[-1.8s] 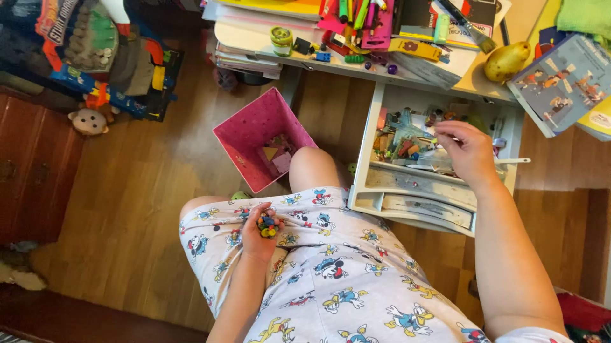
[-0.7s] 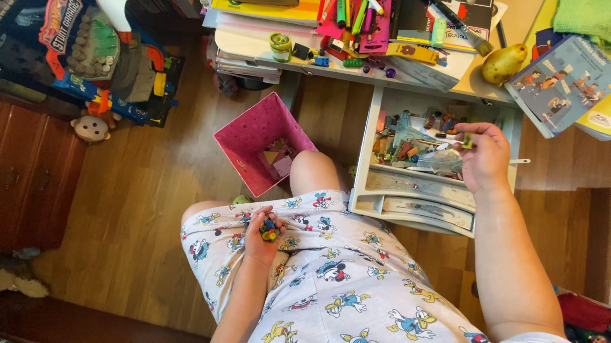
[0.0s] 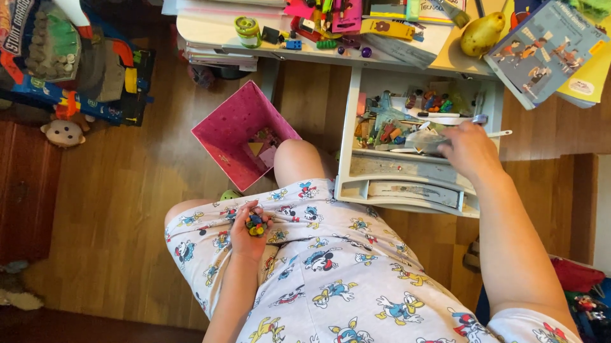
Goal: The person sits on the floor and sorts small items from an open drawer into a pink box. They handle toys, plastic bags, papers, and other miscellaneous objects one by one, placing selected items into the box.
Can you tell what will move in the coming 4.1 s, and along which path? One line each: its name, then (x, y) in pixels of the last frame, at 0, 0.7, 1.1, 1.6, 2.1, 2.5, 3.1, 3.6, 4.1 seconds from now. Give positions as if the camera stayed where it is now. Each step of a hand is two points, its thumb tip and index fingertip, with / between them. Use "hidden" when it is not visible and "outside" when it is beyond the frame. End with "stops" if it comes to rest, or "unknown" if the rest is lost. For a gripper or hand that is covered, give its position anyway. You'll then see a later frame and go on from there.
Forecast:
bunch of small colorful toys: (255, 225) (256, 224) (256, 224) (254, 224) (255, 224) (268, 227) (300, 231) (334, 234) (331, 236)
small yellow-green cap: (500, 108) (563, 98) hidden hidden hidden hidden (376, 180) (366, 198) (353, 206)
translucent yellow-green container: (459, 103) (459, 103) (459, 103) (459, 103) (452, 112) (446, 118) (342, 195) (346, 204) (336, 209)
large clear zip bag: (426, 142) (525, 91) (443, 106) (393, 125) (407, 129) stops
left hand: (248, 209)/(254, 203) (248, 209)/(254, 204) (248, 209)/(254, 204) (244, 210)/(253, 203) (244, 211)/(253, 204) (270, 211)/(267, 214) (340, 205)/(336, 191) (345, 209)/(342, 194) (343, 209)/(342, 198)
right hand: (441, 145)/(440, 131) (539, 86)/(543, 87) (457, 112)/(457, 110) (411, 122)/(414, 109) (458, 116)/(469, 112) (454, 134)/(461, 120) (377, 191)/(367, 155) (364, 205)/(370, 188) (359, 212)/(352, 196)

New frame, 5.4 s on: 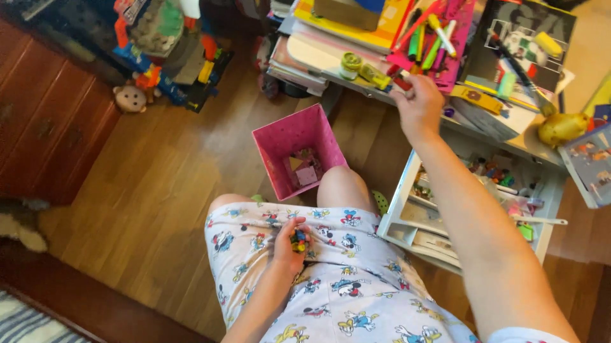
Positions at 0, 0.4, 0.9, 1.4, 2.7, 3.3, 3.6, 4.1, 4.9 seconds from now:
bunch of small colorful toys: (299, 240) (298, 236) (300, 238) (300, 239) (296, 238) (303, 239) (352, 231) (367, 240) (342, 223)
large clear zip bag: (461, 190) (461, 190) (459, 182) outside outside outside hidden hidden hidden
orange and green toy figure: (496, 175) (496, 175) (496, 175) (496, 175) (488, 169) (513, 182) (432, 217) (386, 233) (352, 218)
tiny blue bead: hidden hidden hidden hidden hidden (523, 175) (438, 207) (396, 224) (362, 213)
left hand: (293, 219)/(302, 220) (291, 218)/(300, 218) (292, 218)/(303, 220) (293, 218)/(305, 220) (287, 218)/(301, 219) (294, 218)/(309, 219) (334, 209)/(358, 207) (362, 218)/(376, 214) (369, 223)/(354, 213)
right hand: (391, 93)/(404, 81) (522, 191)/(520, 183) (505, 192)/(498, 187) outside (478, 175)/(484, 166) (524, 188)/(524, 171) (437, 222)/(435, 197) (398, 240)/(394, 213) (362, 215)/(369, 216)

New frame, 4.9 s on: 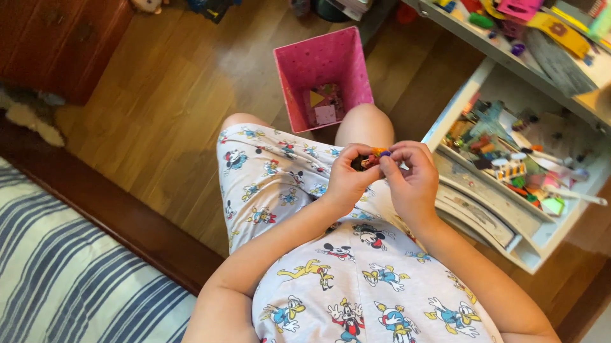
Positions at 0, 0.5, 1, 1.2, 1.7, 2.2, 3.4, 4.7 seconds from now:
bunch of small colorful toys: (360, 163) (313, 134) (300, 129) (299, 128) (301, 132) (317, 137) (307, 124) (362, 13)
orange and green toy figure: (374, 157) (322, 123) (299, 108) (299, 108) (306, 115) (315, 114) hidden hidden
tiny blue bead: (386, 154) (358, 116) (340, 90) (334, 82) hidden hidden hidden hidden
left hand: (390, 167)/(376, 155) (334, 128)/(323, 124) (307, 113)/(297, 111) (307, 114)/(298, 111) (305, 116)/(303, 114) (309, 115)/(322, 120) (320, 123)/(319, 115) (340, 11)/outside
right hand: (386, 156)/(393, 158) (333, 120)/(339, 122) (346, 90)/(343, 80) (336, 89)/(340, 84) (323, 103)/(319, 98) (323, 108)/(322, 105) (308, 128)/(302, 108) (362, 38)/outside

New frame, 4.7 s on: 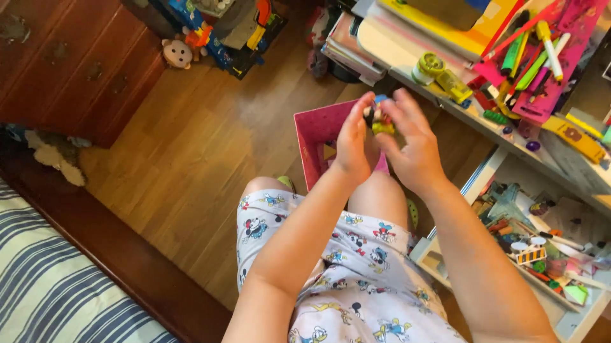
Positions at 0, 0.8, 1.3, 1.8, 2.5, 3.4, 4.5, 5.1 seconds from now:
bunch of small colorful toys: (379, 115) (408, 45) (412, 47) stops
round black and yellow toy: hidden hidden hidden hidden (544, 211) hidden outside outside
left hand: (358, 108)/(371, 96) (371, 62)/(382, 54) (295, 202)/(317, 192) (310, 224)/(324, 220) (314, 225)/(327, 220) (364, 232)/(378, 224) (324, 227)/(338, 230) (326, 229)/(340, 231)
right hand: (379, 136)/(389, 100) (409, 56)/(407, 36) (609, 258)/(603, 232) (512, 233)/(516, 225) (539, 220)/(554, 210) (466, 244)/(473, 233) (561, 207)/(587, 204) (547, 183)/(535, 212)

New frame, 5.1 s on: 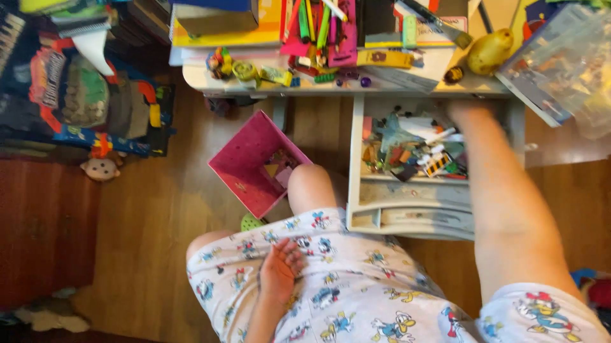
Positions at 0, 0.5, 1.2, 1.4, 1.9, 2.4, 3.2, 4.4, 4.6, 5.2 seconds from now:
white marker with black cap: (440, 136) (440, 136) (440, 136) (440, 136) (440, 136) (440, 136) (440, 136) (444, 150) (426, 168) (356, 12)
small clear plastic bag: hidden hidden hidden hidden (446, 128) (439, 120) outside hidden hidden outside
left hand: (273, 247)/(288, 241) (278, 244)/(292, 240) (282, 241)/(296, 238) (280, 242)/(294, 238) (279, 246)/(291, 240) (280, 245)/(293, 239) (281, 243)/(292, 238) (285, 243)/(295, 238) (292, 245)/(300, 237) (294, 248)/(300, 240)
right hand: (408, 101)/(422, 128) (382, 81)/(386, 90) (415, 121)/(400, 109) (437, 130)/(421, 109) (460, 119)/(441, 113) (447, 107)/(430, 98) outside (445, 141)/(441, 138) (425, 162)/(425, 152) (355, 16)/(357, 17)

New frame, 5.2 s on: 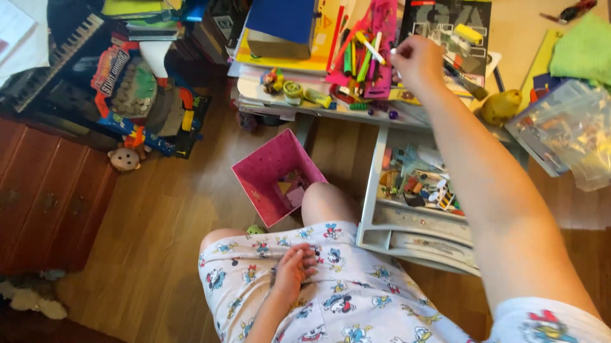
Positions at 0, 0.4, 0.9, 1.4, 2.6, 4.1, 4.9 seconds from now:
white marker with black cap: (394, 51) (383, 61) (383, 61) (383, 61) hidden hidden hidden
blue-gray plastic scrap: (409, 159) (409, 159) (413, 159) (389, 180) hidden hidden hidden
left hand: (302, 253)/(308, 247) (302, 251)/(308, 246) (300, 253)/(308, 247) (301, 250)/(310, 240) (265, 216)/(277, 212) (333, 246)/(339, 237) (275, 221)/(281, 198)
right hand: (393, 55)/(394, 56) (445, 61)/(441, 60) (423, 171)/(419, 156) (405, 194)/(400, 187) (385, 229)/(376, 222) (341, 232)/(333, 214) (465, 164)/(479, 155)

